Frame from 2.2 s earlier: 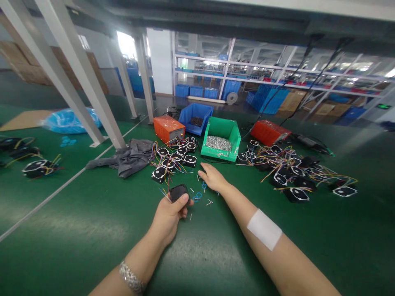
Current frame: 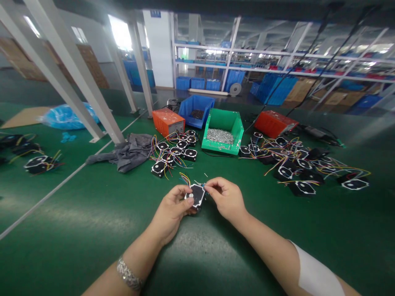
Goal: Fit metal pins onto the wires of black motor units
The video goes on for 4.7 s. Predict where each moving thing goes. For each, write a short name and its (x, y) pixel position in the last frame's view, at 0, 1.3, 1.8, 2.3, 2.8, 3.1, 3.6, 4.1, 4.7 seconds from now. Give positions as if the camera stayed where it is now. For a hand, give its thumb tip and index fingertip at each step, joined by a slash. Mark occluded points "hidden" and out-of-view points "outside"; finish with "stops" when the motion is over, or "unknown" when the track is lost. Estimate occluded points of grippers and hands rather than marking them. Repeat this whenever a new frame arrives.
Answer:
black motor unit with colored wires: (196, 196) (188, 191) (188, 189) (188, 198) (189, 197) (190, 202) (191, 206) (183, 197) (192, 197)
left hand: (195, 198)/(191, 192) (191, 194)/(183, 183) (191, 193)/(181, 187) (184, 190)/(188, 187) (184, 188)/(184, 191) (187, 191)/(187, 193) (190, 194)/(191, 196) (181, 186)/(182, 189) (186, 192)/(183, 191)
right hand: (206, 187)/(205, 189) (198, 198)/(201, 192) (209, 181)/(213, 180) (218, 181)/(218, 183) (220, 177)/(221, 177) (226, 187)/(220, 187) (202, 195)/(201, 196) (209, 189)/(205, 188) (216, 190)/(216, 194)

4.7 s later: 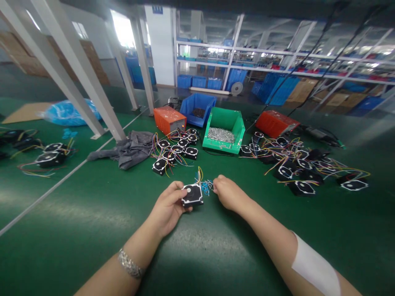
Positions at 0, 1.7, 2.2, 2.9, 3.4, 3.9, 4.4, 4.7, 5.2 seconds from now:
black motor unit with colored wires: (193, 195) (159, 198) (153, 186) (146, 169) stops
black motor unit with colored wires: (285, 173) (285, 173) (285, 173) hidden hidden (207, 188) (187, 193) (191, 198) (195, 205)
left hand: (188, 190)/(184, 189) (165, 185)/(161, 178) (156, 178)/(150, 184) (167, 185)/(161, 187) (164, 182)/(160, 184) (190, 190)/(205, 194) (187, 188)/(187, 183) (191, 187)/(194, 190) (196, 192)/(198, 194)

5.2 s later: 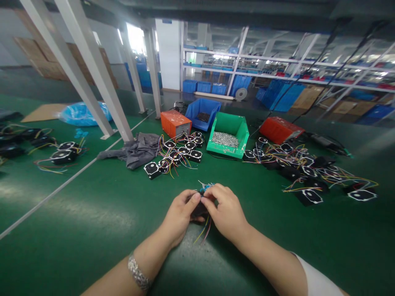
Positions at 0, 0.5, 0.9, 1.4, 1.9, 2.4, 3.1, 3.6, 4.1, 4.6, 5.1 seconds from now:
black motor unit with colored wires: (199, 206) (183, 193) (185, 189) (195, 195) (193, 195) (182, 188) (190, 194) (195, 195) (198, 199) (188, 188) (192, 193)
left hand: (201, 194)/(202, 196) (187, 183)/(189, 188) (178, 179)/(187, 187) (200, 204)/(192, 191) (198, 200)/(189, 191) (192, 194)/(181, 178) (192, 197)/(191, 184) (197, 197)/(191, 185) (200, 201)/(196, 188) (188, 187)/(184, 185) (191, 190)/(188, 185)
right hand: (204, 197)/(205, 200) (213, 196)/(213, 195) (212, 192)/(213, 196) (209, 191)/(208, 191) (206, 197)/(200, 194) (216, 191)/(218, 193) (216, 191)/(213, 189) (213, 187)/(209, 187) (210, 189)/(208, 190) (217, 189)/(214, 188) (212, 189)/(213, 188)

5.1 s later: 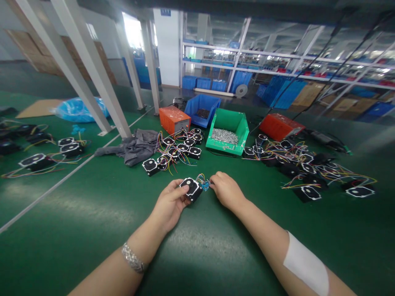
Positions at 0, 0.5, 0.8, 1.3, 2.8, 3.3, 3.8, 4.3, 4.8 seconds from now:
black motor unit with colored wires: (191, 189) (191, 191) (193, 194) (197, 199) (197, 206) (194, 201) (213, 157) (208, 159) (208, 159)
left hand: (189, 186)/(186, 182) (190, 186)/(190, 180) (192, 189)/(193, 181) (197, 195)/(195, 184) (199, 198)/(198, 195) (193, 189)/(190, 186) (185, 178)/(182, 177) (185, 178)/(182, 178) (193, 185)/(194, 193)
right hand: (211, 185)/(212, 184) (215, 188)/(213, 190) (218, 187)/(217, 191) (207, 189)/(208, 186) (205, 191)/(203, 193) (194, 211)/(192, 188) (211, 163)/(215, 158) (249, 155)/(245, 147) (250, 161)/(254, 146)

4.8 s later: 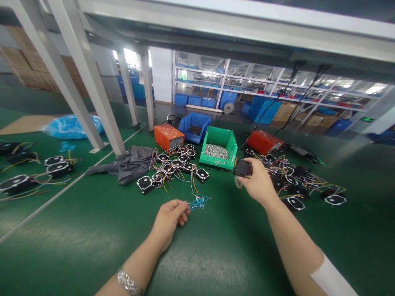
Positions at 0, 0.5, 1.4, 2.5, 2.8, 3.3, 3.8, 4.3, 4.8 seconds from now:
black motor unit with colored wires: (243, 169) (180, 198) (191, 208) (180, 201) (182, 199) (188, 206) (190, 205) (191, 206) (188, 204)
left hand: (188, 202)/(190, 210) (182, 197)/(183, 197) (192, 203)/(193, 204) (184, 198)/(185, 200) (176, 197)/(187, 195) (192, 211)/(189, 195) (191, 209)/(193, 202) (191, 209)/(187, 199) (190, 207)/(182, 194)
right hand: (239, 176)/(242, 162) (200, 198)/(198, 191) (197, 206)/(197, 212) (203, 209)/(202, 205) (203, 209)/(203, 208) (204, 208)/(200, 209) (212, 211)/(206, 212) (200, 206)/(198, 205) (200, 204)/(201, 202)

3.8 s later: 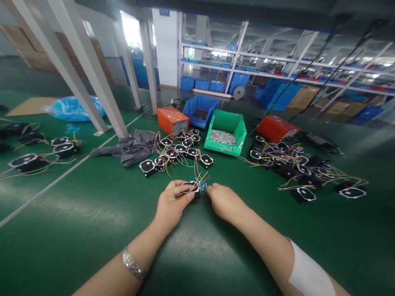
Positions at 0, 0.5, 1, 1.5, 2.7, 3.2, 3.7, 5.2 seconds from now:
black motor unit with colored wires: (192, 190) (193, 191) (190, 188) (195, 194) (198, 209) (200, 212) (187, 191) (192, 217)
left hand: (194, 193)/(195, 187) (193, 194)/(190, 184) (192, 191)/(184, 178) (197, 205)/(194, 184) (197, 201)/(191, 193) (200, 205)/(194, 197) (185, 186)/(180, 183) (198, 201)/(194, 199)
right hand: (216, 197)/(209, 198) (203, 191)/(201, 190) (202, 189)/(204, 187) (206, 184)/(205, 185) (204, 187)/(205, 184) (199, 194)/(203, 191) (209, 185)/(208, 181) (196, 197)/(192, 201)

